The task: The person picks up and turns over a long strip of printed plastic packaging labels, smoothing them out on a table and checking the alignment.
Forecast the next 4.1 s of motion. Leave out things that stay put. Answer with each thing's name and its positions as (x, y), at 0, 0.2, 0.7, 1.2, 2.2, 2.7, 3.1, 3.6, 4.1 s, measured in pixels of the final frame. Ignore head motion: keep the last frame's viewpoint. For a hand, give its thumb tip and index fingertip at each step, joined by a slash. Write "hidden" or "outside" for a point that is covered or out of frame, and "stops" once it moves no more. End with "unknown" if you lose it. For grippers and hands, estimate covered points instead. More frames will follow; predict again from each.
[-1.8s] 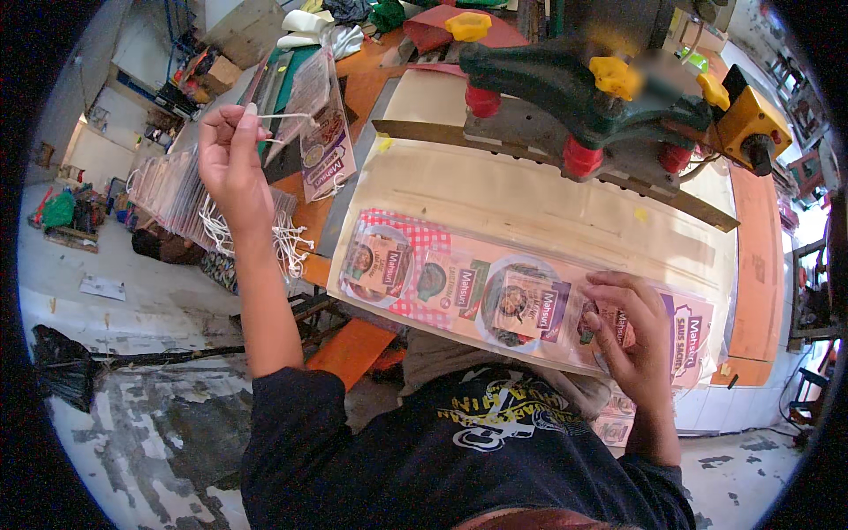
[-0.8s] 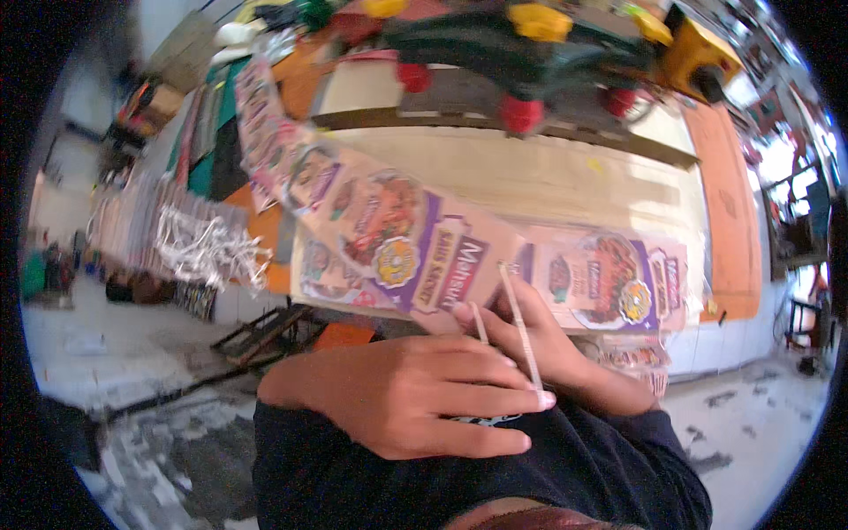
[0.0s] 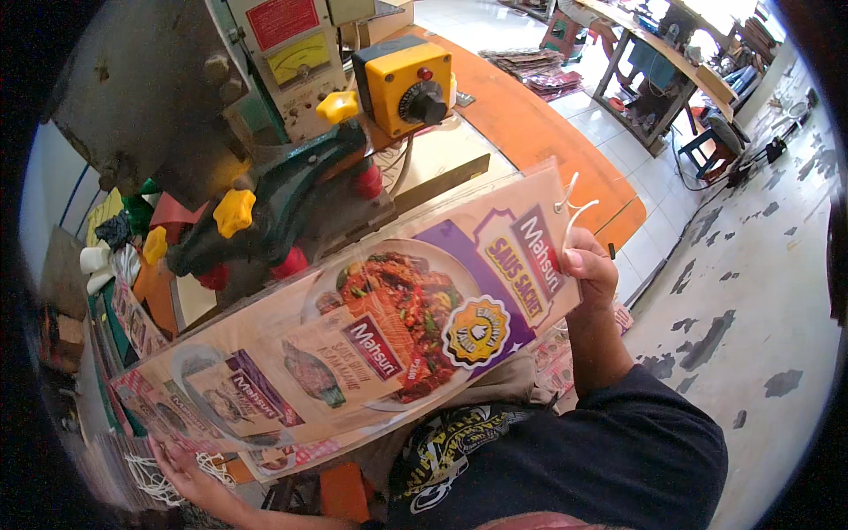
long printed Mahsuri plastic strip with white cord: (292, 378) (305, 383) (336, 366) (358, 346) (332, 310) stops
left hand: (166, 448)/(151, 437) (165, 453)/(157, 443) (191, 452)/(186, 438) (220, 401)/(209, 383) (211, 366)/(203, 353) stops
right hand: (571, 255)/(539, 257) (583, 258)/(549, 246) (561, 212)/(545, 199) (538, 217)/(529, 187) (495, 210)/(485, 194) (505, 207)/(487, 202) (536, 188)/(527, 171) (516, 207)/(526, 208) (501, 195)/(494, 180)

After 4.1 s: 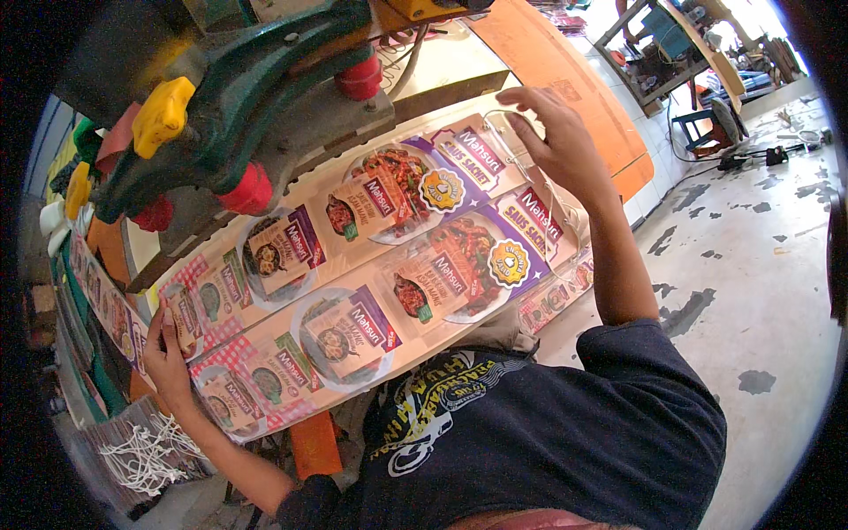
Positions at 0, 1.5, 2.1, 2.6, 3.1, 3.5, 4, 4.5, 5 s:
right hand: (517, 120)/(511, 102) (492, 140)/(488, 124) (493, 139)/(485, 123) (492, 130)/(490, 120) (494, 125)/(490, 114) (495, 123)/(490, 112) (496, 126)/(488, 112) (490, 128)/(486, 118) (494, 130)/(490, 122)

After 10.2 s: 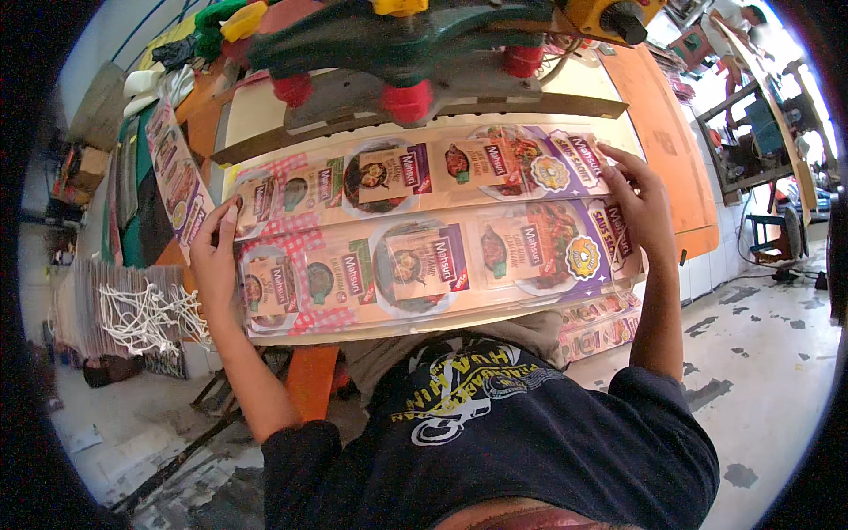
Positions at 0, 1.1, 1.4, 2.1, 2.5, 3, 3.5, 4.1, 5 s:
long printed Mahsuri plastic strip with white cord: (412, 170) (420, 203) (431, 230) (464, 261) (518, 283) (541, 292) (517, 290) (507, 294) (405, 286)
left hand: (228, 210)/(232, 200) (213, 253)/(199, 223) (223, 302)/(203, 266) (318, 186)/(318, 169) (658, 191)/(643, 164) (690, 197)/(670, 186) (690, 189)/(673, 190) (694, 195)/(680, 212) (712, 221)/(675, 209)
right hand: (608, 168)/(604, 150) (655, 183)/(661, 150) (677, 210)/(650, 172) (658, 229)/(650, 209) (668, 247)/(661, 227) (665, 256)/(662, 233) (663, 254)/(657, 232) (657, 260)/(652, 236) (669, 269)/(669, 246)

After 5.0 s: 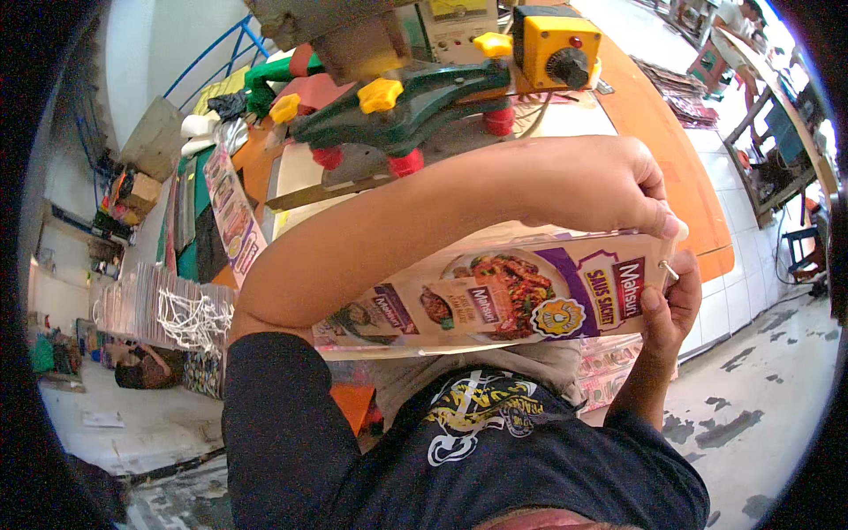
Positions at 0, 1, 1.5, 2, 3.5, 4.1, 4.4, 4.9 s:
long printed Mahsuri plastic strip with white cord: (404, 307) (417, 308) (412, 304) (416, 309) (679, 285) (634, 252) (622, 246) (620, 268)
left hand: (672, 232)/(644, 230) (663, 226)/(644, 212) (660, 209)/(648, 226) (679, 226)/(673, 247) unknown
right hand: (648, 290)/(655, 269) (629, 284)/(615, 242) (623, 257)/(609, 225) (631, 276)/(623, 247) (768, 255)/(761, 241) (761, 210)/(747, 195) (749, 205)/(738, 189) (752, 215)/(739, 196)

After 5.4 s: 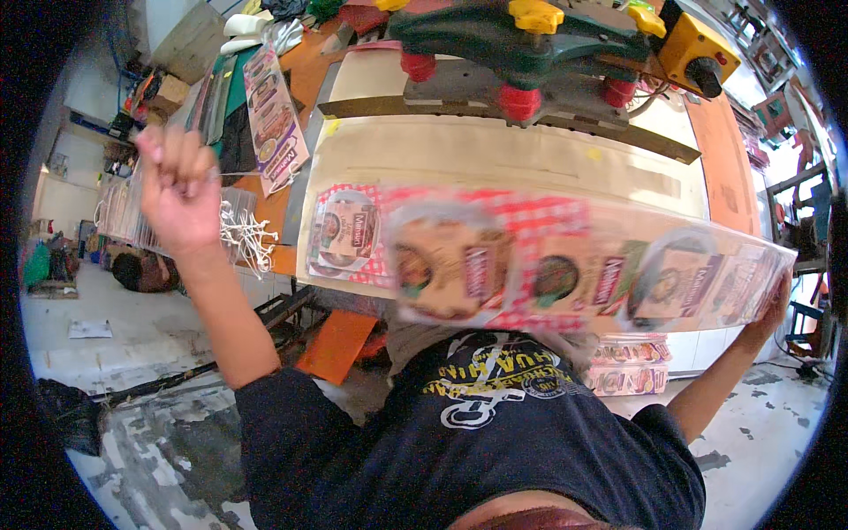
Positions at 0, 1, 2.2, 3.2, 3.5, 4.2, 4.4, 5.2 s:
long printed Mahsuri plastic strip with white cord: (656, 278) (537, 243) (500, 250) stops
long printed Mahsuri plastic strip with white cord: (272, 115) (272, 115) (272, 115) (272, 115) (272, 115) (272, 115) (258, 113) (235, 95)
left hand: (137, 143)/(152, 167) (123, 364)/(149, 353) (201, 311)/(209, 276) (584, 352)/(582, 353) (539, 381)/(535, 363) (296, 179)/(300, 142) (296, 178)/(299, 143) (249, 132)/(248, 110)
right hand: (785, 279)/(779, 259) (719, 236)/(708, 234) (660, 312)/(650, 304) (460, 486)/(441, 463) (470, 474)/(450, 455) (519, 419)/(501, 411) (519, 417)/(502, 409) (502, 389)/(490, 383)

